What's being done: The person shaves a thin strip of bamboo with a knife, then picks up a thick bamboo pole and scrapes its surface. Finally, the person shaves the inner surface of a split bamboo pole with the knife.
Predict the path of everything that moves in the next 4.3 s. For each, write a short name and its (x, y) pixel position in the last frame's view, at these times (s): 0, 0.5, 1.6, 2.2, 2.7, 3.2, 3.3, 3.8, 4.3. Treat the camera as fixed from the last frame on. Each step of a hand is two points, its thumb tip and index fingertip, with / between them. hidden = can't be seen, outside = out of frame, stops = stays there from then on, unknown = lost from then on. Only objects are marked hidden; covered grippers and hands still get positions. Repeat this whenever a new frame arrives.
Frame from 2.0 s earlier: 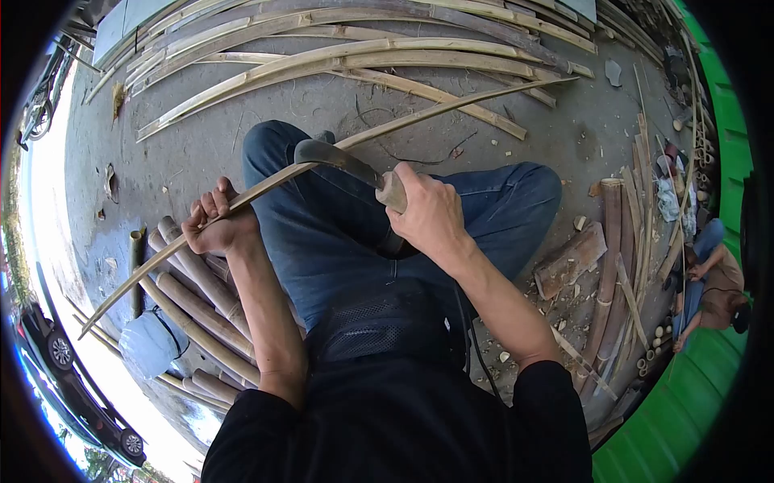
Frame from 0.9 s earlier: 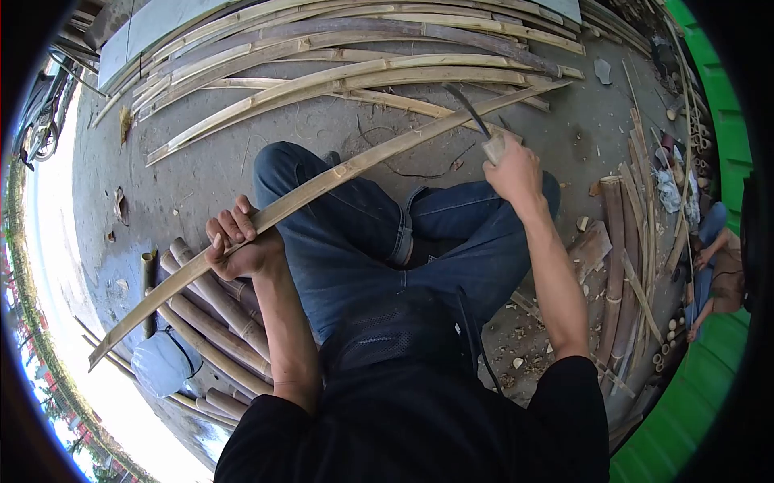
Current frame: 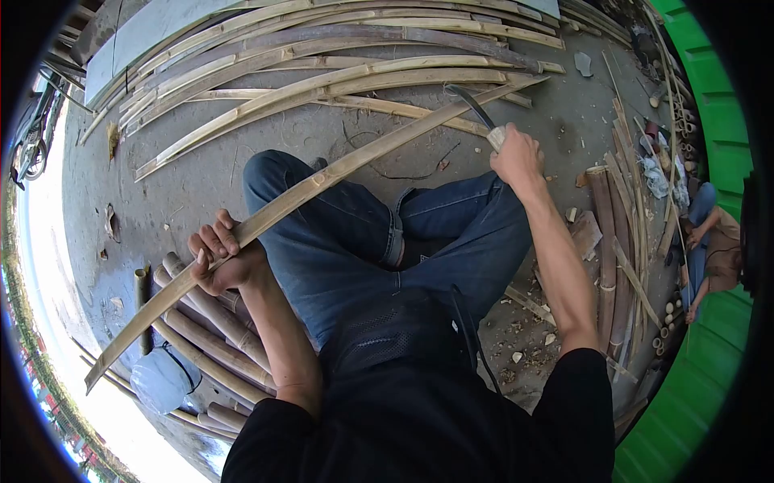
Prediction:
long split bamboo strip: (324, 179) (333, 173) (345, 148) (354, 143) (349, 144) (340, 155) (328, 156) (333, 163) (361, 153)
curved knife with wooden handle: (484, 117) (498, 110) (473, 114) (437, 121) (479, 113) (554, 117) (547, 104) (513, 105) (325, 184)
left hand: (199, 256)/(211, 261) (194, 255)/(208, 262) (197, 225)/(207, 234) (148, 256)/(157, 259) (140, 254)/(150, 258) (130, 282)/(140, 278) (129, 286)/(138, 283) (134, 294)/(143, 295) (213, 216)/(224, 229)
right hand: (495, 155)/(503, 139) (513, 133)/(518, 118) (501, 143)/(500, 129) (472, 154)/(473, 135) (502, 144)/(504, 123) (565, 142)/(571, 135) (557, 135)/(563, 128) (520, 136)/(525, 125) (364, 223)/(371, 189)

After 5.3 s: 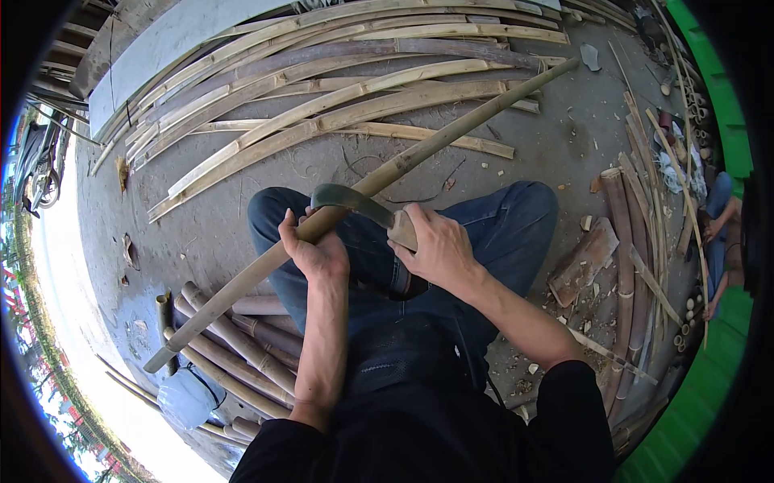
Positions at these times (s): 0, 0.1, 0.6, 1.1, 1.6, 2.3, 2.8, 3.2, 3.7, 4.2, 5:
long split bamboo strip: (357, 193) (354, 195) (360, 215) (360, 213) (355, 198) (363, 203) (357, 202) (346, 183) (349, 184) (326, 216) (291, 246)
curved knife with wooden handle: (373, 210) (362, 229) (485, 137) (481, 124) (428, 160) (414, 177) (450, 151) (436, 148) (396, 197) (459, 132) (438, 125)
left hand: (284, 214)/(297, 209) (272, 221)/(291, 206) (327, 246)/(317, 224) (322, 251)/(308, 228) (298, 235)/(293, 218) (311, 240)/(301, 222) (298, 234)/(291, 217) (279, 225)/(279, 211) (280, 229)/(282, 215) (274, 251)/(274, 238) (236, 294)/(240, 283)
right hand: (401, 245)/(413, 214) (395, 253)/(404, 221) (480, 178)/(497, 166) (488, 170)/(502, 153) (448, 201)/(462, 175) (464, 195)/(474, 181) (463, 193)/(475, 175) (447, 183)/(459, 168) (424, 225)/(431, 201) (462, 174)/(471, 160) (449, 161)/(460, 149)

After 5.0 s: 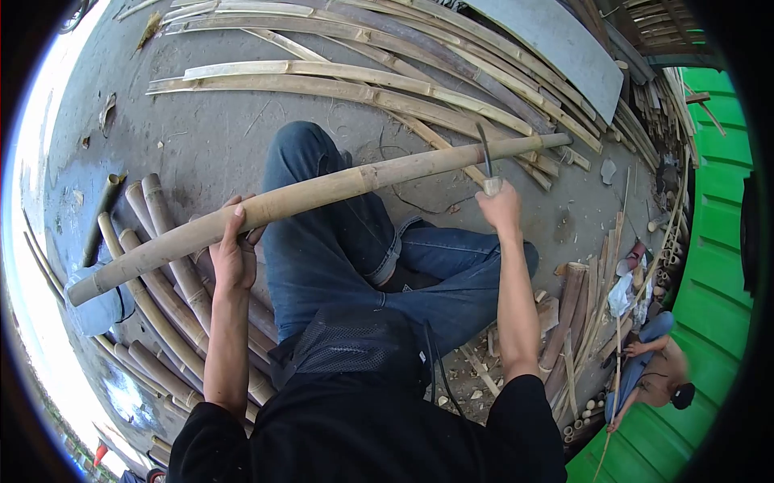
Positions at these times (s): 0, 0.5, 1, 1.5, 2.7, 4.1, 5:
long split bamboo strip: (321, 191) (343, 178) (363, 192) (378, 193) (381, 176) (369, 159) (319, 164)
curved knife with wooden handle: (487, 159) (478, 154) (492, 159) (402, 222) (463, 172) (473, 192) (354, 175)
left hand: (238, 212)/(239, 202) (290, 190)/(285, 177) (292, 214)/(286, 197) (298, 228)/(292, 204) (275, 205)/(273, 188) (261, 165)/(258, 163) (245, 164)/(253, 174)
right hand: (481, 193)/(492, 188) (478, 185)/(488, 182) (481, 194)/(491, 188) (427, 248)/(436, 231) (454, 204)/(467, 195) (444, 212)/(452, 205) (359, 199)/(385, 196)

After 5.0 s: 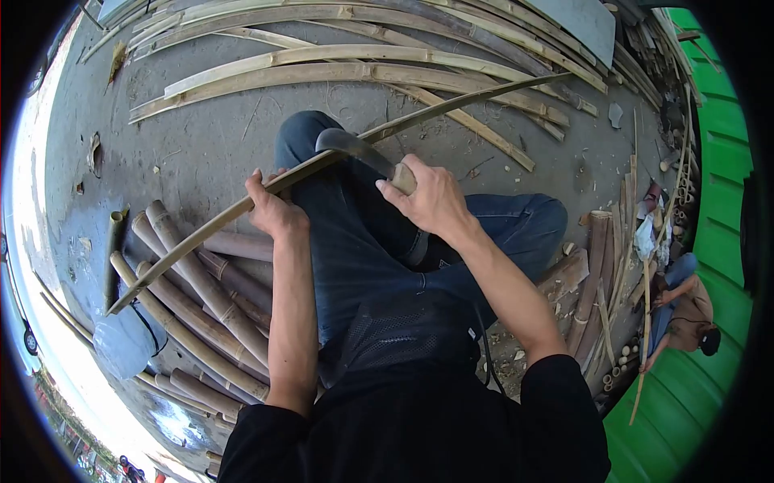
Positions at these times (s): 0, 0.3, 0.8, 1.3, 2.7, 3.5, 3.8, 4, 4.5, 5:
long split bamboo strip: (333, 155) (333, 152) (363, 138) (371, 143) (380, 134) (372, 140) stops
curved knife with wooden handle: (374, 159) (537, 117) (534, 107) (463, 121) (543, 130) (536, 122) (533, 118) (534, 119) (529, 115) (526, 140)
left hand: (253, 172)/(262, 179) (252, 167)/(260, 178) (250, 154)/(255, 175) (251, 168)/(256, 175) (247, 174)/(259, 173) (253, 171)/(258, 177) (251, 171)/(257, 176) (251, 170)/(257, 175) (252, 158)/(250, 169) (256, 153)/(257, 164)
right hand: (385, 185)/(410, 176) (527, 125)/(536, 140) (525, 118)/(536, 129) (461, 142)/(476, 150) (538, 160)/(546, 150) (557, 147)/(558, 129) (553, 145)/(557, 128) (555, 144)/(558, 128) (553, 140)/(554, 123) (556, 158)/(555, 144)

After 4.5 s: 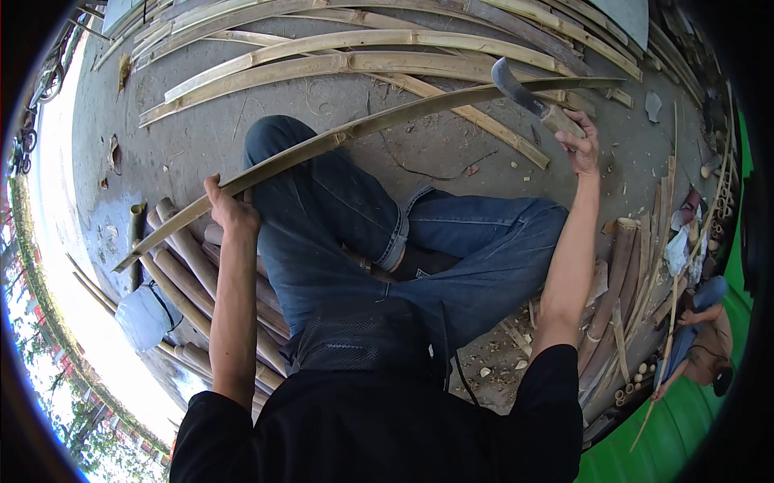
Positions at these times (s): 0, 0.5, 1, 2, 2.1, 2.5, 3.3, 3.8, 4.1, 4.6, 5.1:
long split bamboo strip: (341, 135) (337, 138) (313, 134) (358, 110) (360, 113) (348, 127) (325, 155) (319, 154) (329, 151) (342, 146) (364, 105)
curved knife with wooden handle: (532, 103) (526, 134) (455, 168) (487, 105) (491, 102) (471, 104) (477, 119) (475, 133) (448, 122) (390, 164) (484, 94)
left hand: (214, 173)/(222, 178) (213, 171)/(225, 175) (180, 197)/(198, 185) (156, 186)/(167, 204) (156, 190)/(168, 208) (156, 199)/(169, 217) (212, 206)/(215, 198) (188, 212)/(197, 202) (199, 210)/(207, 199) (211, 206)/(217, 193) (163, 216)/(163, 198)
right hand: (561, 135)/(565, 113) (562, 159)/(564, 140) (458, 224)/(467, 188) (496, 144)/(498, 141) (481, 149)/(487, 142) (472, 150)/(472, 145) (451, 169)/(452, 164) (464, 179)/(465, 175) (441, 176)/(441, 170) (404, 221)/(411, 198) (484, 139)/(485, 136)

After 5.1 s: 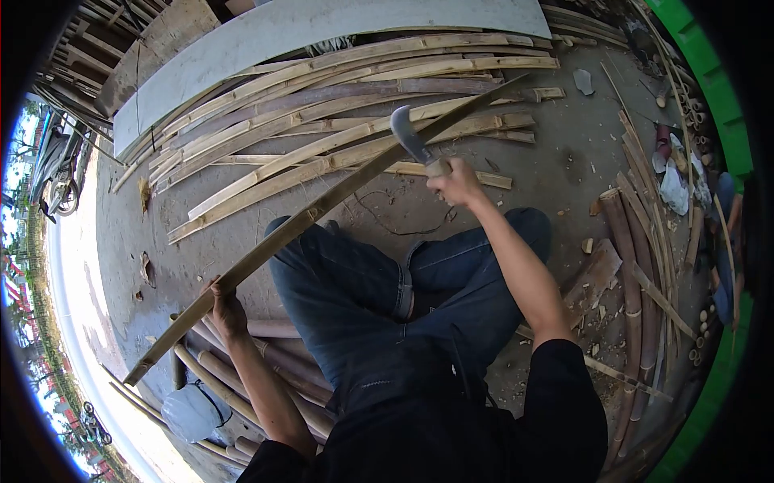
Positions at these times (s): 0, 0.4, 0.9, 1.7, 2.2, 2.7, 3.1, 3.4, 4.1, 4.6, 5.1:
long split bamboo strip: (345, 188) (335, 183) (335, 186) (340, 184) (334, 176) (335, 186) (335, 218) (326, 207) (333, 205) (329, 209) (335, 203)
curved knife with wooden handle: (420, 149) (398, 155) (444, 118) (389, 164) (439, 151) (498, 120) (504, 152) (490, 150) (455, 152) (458, 158) (375, 200)
left hand: (211, 290)/(210, 279) (205, 277)/(210, 268) (201, 289)/(200, 280) (209, 293)/(205, 285) (189, 295)/(189, 287) (176, 305)/(181, 295) (173, 306)/(174, 294) (156, 289)/(170, 283) (169, 276)/(177, 282) (173, 275)/(181, 282) (188, 262)/(197, 268)
right hand: (432, 180)/(434, 178) (411, 186)/(416, 179) (448, 144)/(451, 146) (413, 194)/(417, 187) (449, 178)/(455, 173) (500, 144)/(500, 148) (501, 175)/(501, 176) (484, 171)/(488, 172) (452, 179)/(461, 175) (449, 181)/(450, 186) (384, 232)/(392, 227)

